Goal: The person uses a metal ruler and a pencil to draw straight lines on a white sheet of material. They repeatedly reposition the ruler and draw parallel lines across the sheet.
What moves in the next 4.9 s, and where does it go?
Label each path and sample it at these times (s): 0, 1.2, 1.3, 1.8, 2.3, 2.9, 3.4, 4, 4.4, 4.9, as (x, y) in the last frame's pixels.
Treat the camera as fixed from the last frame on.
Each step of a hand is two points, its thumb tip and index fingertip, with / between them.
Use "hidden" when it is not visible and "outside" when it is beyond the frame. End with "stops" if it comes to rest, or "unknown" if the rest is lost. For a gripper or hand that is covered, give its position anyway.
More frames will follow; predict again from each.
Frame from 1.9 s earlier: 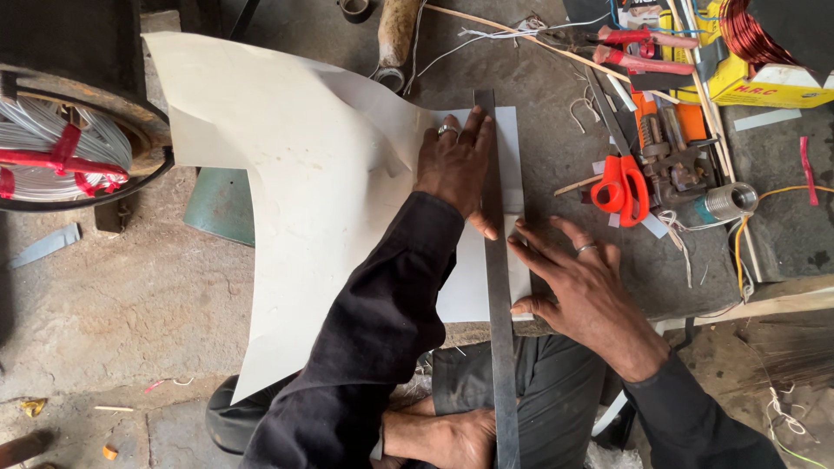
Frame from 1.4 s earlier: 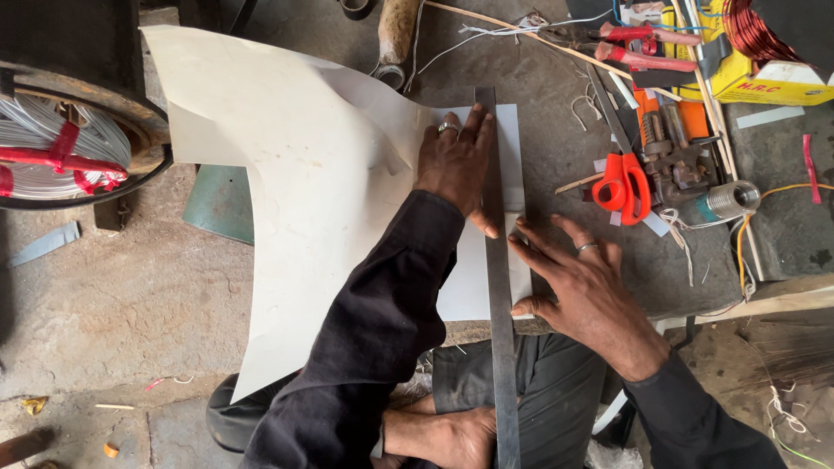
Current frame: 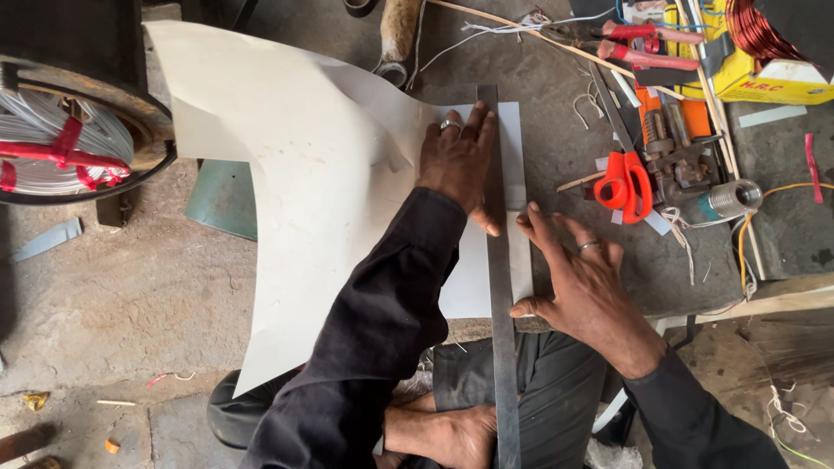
long metal ruler: (499, 279) (502, 264) (502, 264) (502, 265) (501, 263) (491, 246) (491, 248) (487, 258) (484, 266) (488, 256)
dark striped pencil: hidden hidden hidden hidden hidden hidden hidden (627, 310) (648, 329) (681, 358)
small white template strip: (520, 262) (516, 152) (515, 151) (516, 152) (514, 149) (558, 228) stops
left hand: (486, 245)/(487, 110) (489, 238)/(488, 102) (488, 239)/(488, 102) (489, 243)/(488, 106) (486, 237)/(486, 104) (479, 229)/(481, 97) (482, 228)/(483, 103) (480, 235)/(483, 113) stops
right hand: (509, 319)/(536, 212) (513, 205)/(507, 121) (514, 201)/(508, 117) (511, 204)/(519, 64) (510, 202)/(520, 63) (630, 268)/(638, 224) (824, 310)/(827, 303) (638, 353)/(643, 348) (607, 313)/(606, 312) (694, 332)/(680, 325)

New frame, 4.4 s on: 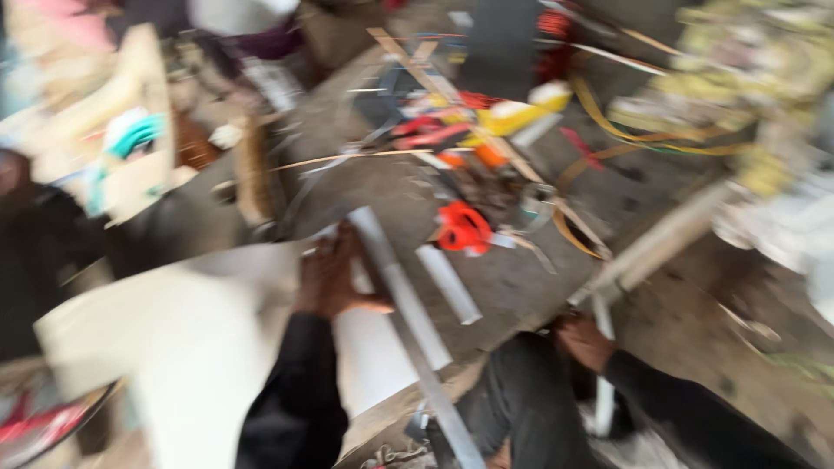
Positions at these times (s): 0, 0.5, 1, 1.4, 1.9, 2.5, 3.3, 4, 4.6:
dark striped pencil: (587, 330) (616, 346) (385, 219) (356, 210) (360, 221) (374, 265) (355, 205) (367, 212) (372, 224)
right hand: (555, 329)/(555, 329) (612, 319)/(606, 316) (387, 216)/(388, 212) (361, 202)/(361, 203) (360, 218)/(359, 213) (378, 265)/(377, 259) (338, 190)/(351, 205) (351, 215)/(350, 210) (356, 225)/(355, 219)

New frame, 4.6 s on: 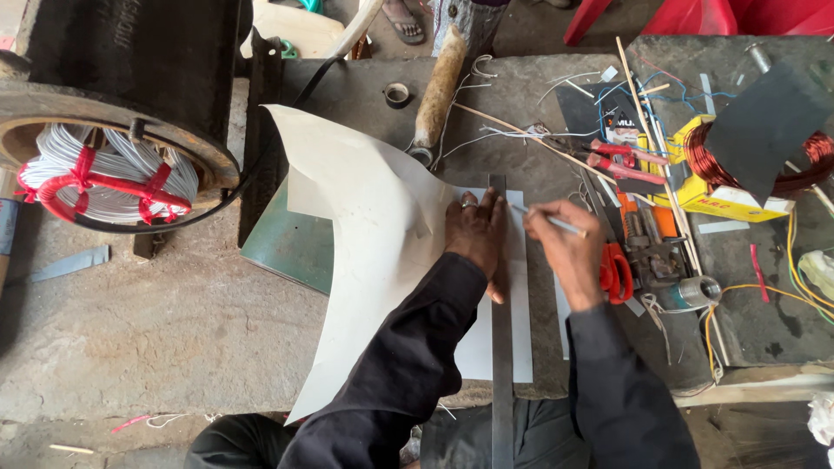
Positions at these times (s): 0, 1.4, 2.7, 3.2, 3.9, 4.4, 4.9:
dark striped pencil: (549, 219) (544, 308) (550, 445) (540, 344) outside (528, 463) (560, 391)
small white template strip: (563, 313) (563, 313) (563, 313) (563, 313) (563, 313) (563, 313) (532, 324)
right hand: (532, 211)/(530, 205) (531, 299)/(529, 286) (537, 441)/(538, 424) (528, 345)/(526, 328) outside (573, 435)/(592, 414) (518, 403)/(541, 366)

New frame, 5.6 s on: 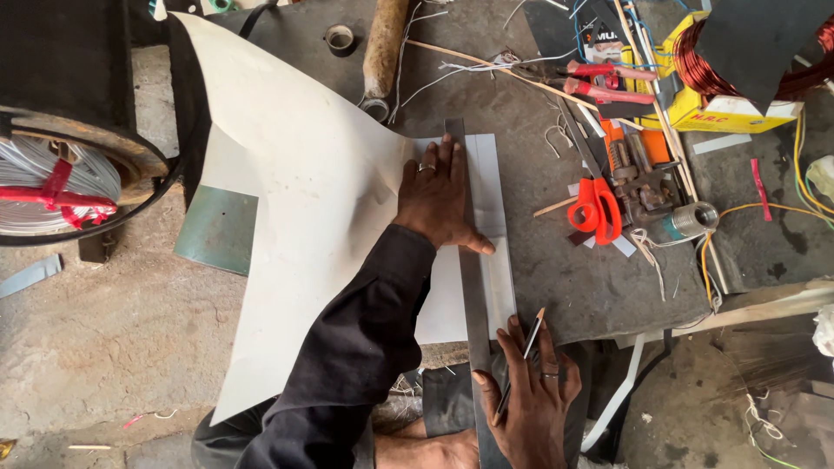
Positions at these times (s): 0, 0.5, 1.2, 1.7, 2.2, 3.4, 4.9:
dark striped pencil: (521, 362) (524, 362) (526, 362) (523, 362) (524, 362) (512, 265) (502, 248)
small white template strip: (498, 288) (497, 286) (498, 285) (497, 285) (497, 285) (495, 202) (479, 182)
left hand: (486, 259)/(454, 144) (487, 258)/(452, 144) (488, 257)/(453, 143) (488, 258)/(452, 144) (488, 257)/(452, 144) (487, 231)/(451, 144) (483, 185)/(451, 146)
right hand: (478, 371)/(507, 335) (485, 371)/(511, 335) (489, 369)/(512, 335) (487, 370)/(510, 337) (487, 368)/(508, 335) (467, 283)/(496, 241) (460, 263)/(487, 229)

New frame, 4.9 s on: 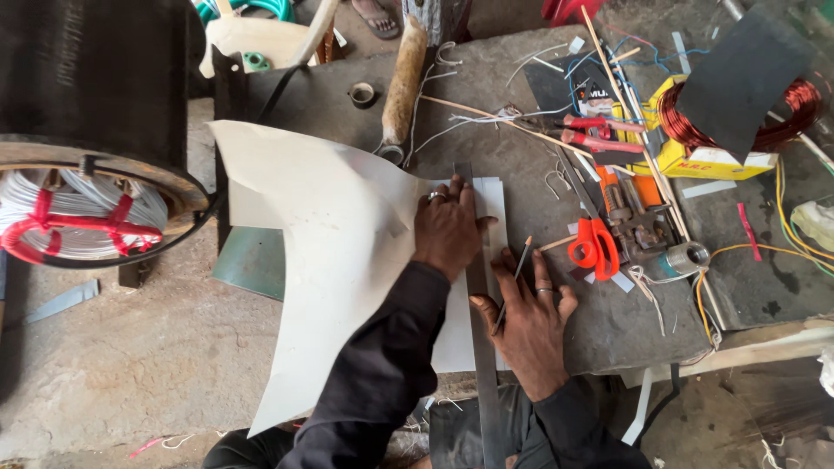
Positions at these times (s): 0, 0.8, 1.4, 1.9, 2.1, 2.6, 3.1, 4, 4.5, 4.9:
long metal ruler: (481, 323) (479, 313) (500, 341) (501, 345) (499, 347) (496, 339) stops
dark striped pencil: (513, 281) (508, 247) (531, 286) (528, 286) (526, 288) (523, 288) (524, 290) (567, 290) (559, 288) (571, 288)
small white template strip: (491, 219) (482, 216) (508, 234) (504, 241) (500, 242) (498, 238) (502, 236) (504, 254) (501, 246) (498, 246)
left hand: (495, 222)/(465, 186) (477, 231)/(473, 187) (501, 253)/(490, 214) (501, 254)/(490, 220) (499, 255)/(491, 220) (497, 250)/(491, 211) (500, 248)/(494, 207) (503, 249)/(495, 207) (515, 284)/(493, 204) (512, 289)/(493, 204)
right hand: (474, 295)/(499, 263) (483, 259)/(487, 230) (507, 295)/(515, 263) (507, 299)/(511, 268) (506, 297)/(510, 269) (504, 295)/(508, 273) (504, 295)/(510, 269) (539, 283)/(539, 268) (531, 287)/(532, 272) (539, 281)/(544, 270)

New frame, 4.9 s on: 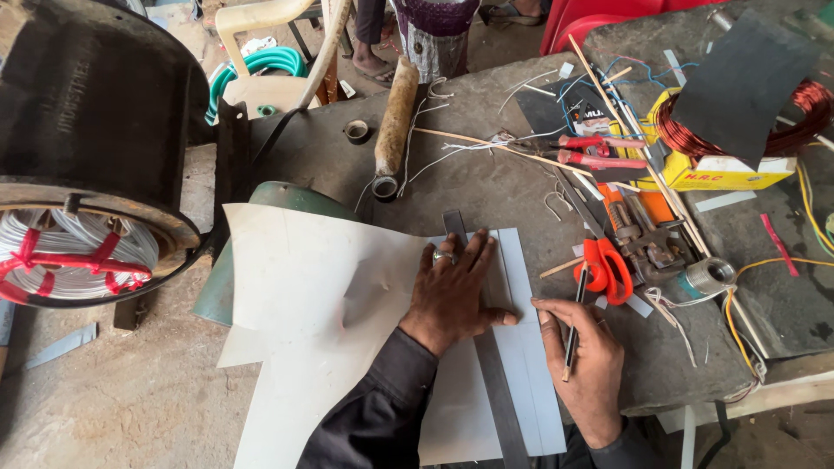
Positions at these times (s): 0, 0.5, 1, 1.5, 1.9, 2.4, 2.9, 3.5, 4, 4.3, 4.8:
dark striped pencil: (576, 322) (576, 319) (578, 320) (578, 317) (575, 320) (516, 260) (503, 259) stops
left hand: (515, 327)/(488, 237) (516, 327)/(488, 237) (516, 319)/(490, 236) (517, 320)/(489, 237) (514, 320)/(487, 237) (514, 319)/(487, 235) (509, 328)/(479, 231) (490, 341)/(464, 243) (483, 360)/(469, 243) stops
right hand: (540, 316)/(544, 303) (541, 313)/(543, 301) (545, 311)/(547, 300) (545, 310)/(546, 299) (550, 313)/(551, 290) (508, 278)/(503, 241) (501, 301)/(496, 243) (501, 305)/(502, 251) (499, 305)/(502, 251) stops

